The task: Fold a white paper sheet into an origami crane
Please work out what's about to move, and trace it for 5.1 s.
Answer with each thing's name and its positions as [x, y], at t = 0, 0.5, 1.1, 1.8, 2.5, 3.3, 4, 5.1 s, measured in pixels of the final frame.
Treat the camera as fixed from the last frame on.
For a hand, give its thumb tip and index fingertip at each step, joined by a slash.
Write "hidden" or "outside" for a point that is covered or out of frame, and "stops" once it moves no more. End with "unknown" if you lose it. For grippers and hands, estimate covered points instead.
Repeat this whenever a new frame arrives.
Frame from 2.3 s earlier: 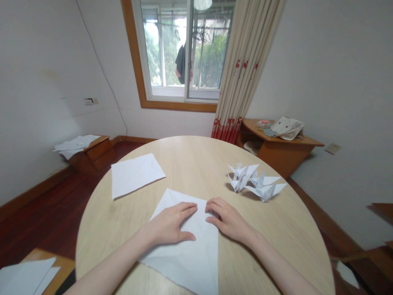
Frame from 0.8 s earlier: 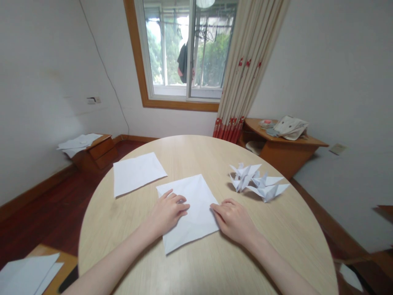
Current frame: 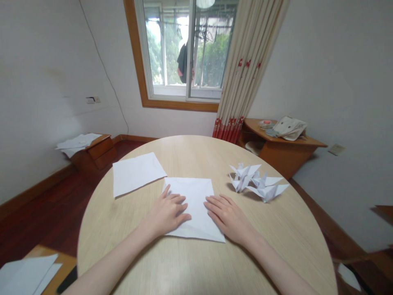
white paper sheet being folded: [190, 206] [186, 206] [188, 204] [193, 200] [194, 198] [195, 195] [196, 194] [194, 201]
left hand: [191, 216]/[188, 211] [190, 212]/[186, 205] [187, 212]/[190, 202] [186, 209]/[193, 208] [195, 224]/[193, 205] [193, 219]/[199, 213] [194, 218]/[198, 212] [195, 226]/[202, 209]
right hand: [211, 211]/[202, 206] [211, 215]/[201, 214] [209, 223]/[199, 225] [208, 235]/[193, 221] [216, 234]/[198, 210] [224, 225]/[204, 215] [220, 207]/[216, 207] [212, 205]/[223, 181]

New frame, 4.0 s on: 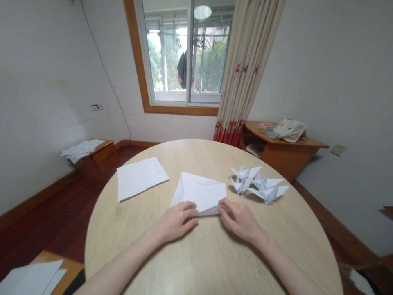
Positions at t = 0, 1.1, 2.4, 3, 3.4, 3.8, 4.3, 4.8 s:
white paper sheet being folded: [198, 197] [196, 204] [198, 205] [197, 206] [197, 206] [197, 207] [195, 207] [193, 207]
left hand: [197, 220]/[200, 214] [197, 228]/[204, 211] [197, 231]/[202, 215] [200, 233]/[205, 223] [204, 237]/[207, 219] [204, 238]/[207, 219] [205, 234]/[206, 219] [204, 231]/[206, 219]
right hand: [222, 209]/[218, 209] [213, 207]/[223, 183] [210, 213]/[203, 199] [211, 210]/[213, 188] [211, 209]/[214, 187] [211, 209]/[213, 187] [212, 208]/[213, 187] [215, 208]/[211, 189]

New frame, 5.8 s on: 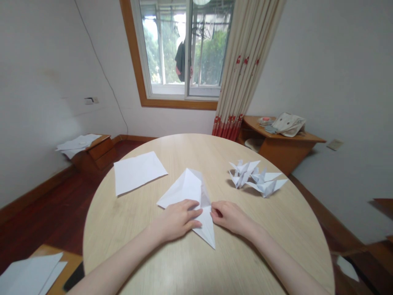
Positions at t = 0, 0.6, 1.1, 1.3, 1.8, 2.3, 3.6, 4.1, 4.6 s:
left hand: [201, 224]/[204, 213] [203, 240]/[204, 213] [201, 241]/[203, 213] [202, 241]/[204, 212] [202, 241]/[204, 212] [203, 239]/[204, 213] [201, 231]/[197, 208] [203, 238]/[203, 213] [203, 248]/[205, 212]
right hand: [213, 214]/[218, 220] [215, 230]/[222, 230] [218, 239]/[223, 240] [218, 242]/[223, 243] [219, 248]/[223, 246] [217, 249]/[223, 245] [212, 207]/[205, 193] [211, 207]/[211, 209] [210, 205]/[208, 209]

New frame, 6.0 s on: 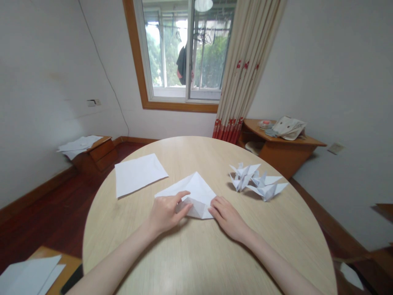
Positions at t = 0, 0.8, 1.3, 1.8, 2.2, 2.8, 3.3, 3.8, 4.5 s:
white paper sheet being folded: [190, 199] [184, 218] [177, 237] [175, 245] [175, 247] stops
left hand: [190, 204]/[190, 195] [197, 215]/[201, 215] [200, 220]/[197, 233] [195, 240]/[194, 240] [196, 238]/[196, 238] [200, 212]/[197, 241] [201, 253]/[201, 240] [200, 244]/[201, 240] [200, 241]/[200, 241]
right hand: [209, 207]/[211, 214] [208, 216]/[210, 219] [205, 229]/[209, 229] [203, 233]/[205, 232] [202, 232]/[206, 230] [203, 232]/[206, 231] [203, 232]/[206, 232] [203, 231]/[206, 232] [205, 227]/[206, 227]

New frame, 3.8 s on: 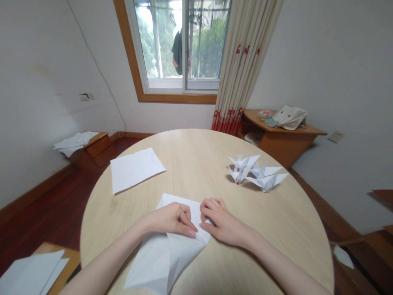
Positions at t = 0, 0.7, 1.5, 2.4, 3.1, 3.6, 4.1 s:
right hand: [201, 224]/[205, 225] [204, 221]/[204, 220] [207, 241]/[212, 250] [212, 224]/[223, 233] [221, 210]/[229, 216] [223, 208]/[231, 213] [223, 203]/[231, 212]

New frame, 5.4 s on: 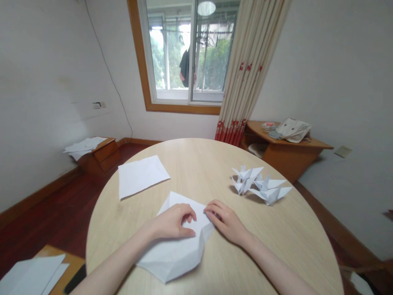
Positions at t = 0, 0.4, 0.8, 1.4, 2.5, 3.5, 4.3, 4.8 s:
white paper sheet being folded: [179, 238] [180, 235] [184, 223] [187, 221] [193, 211] [195, 209] [199, 206] [200, 204]
left hand: [195, 236]/[196, 223] [197, 248]/[195, 220] [195, 240]/[193, 215] [193, 222]/[187, 212] [186, 217]/[192, 203] [188, 219]/[195, 208] [188, 229]/[196, 212] [190, 226]/[193, 220]
right hand: [208, 212]/[204, 215] [210, 214]/[204, 216] [212, 221]/[205, 225] [206, 234]/[197, 222] [203, 231]/[196, 213] [205, 247]/[195, 224] [222, 229]/[208, 227] [218, 221]/[214, 218]

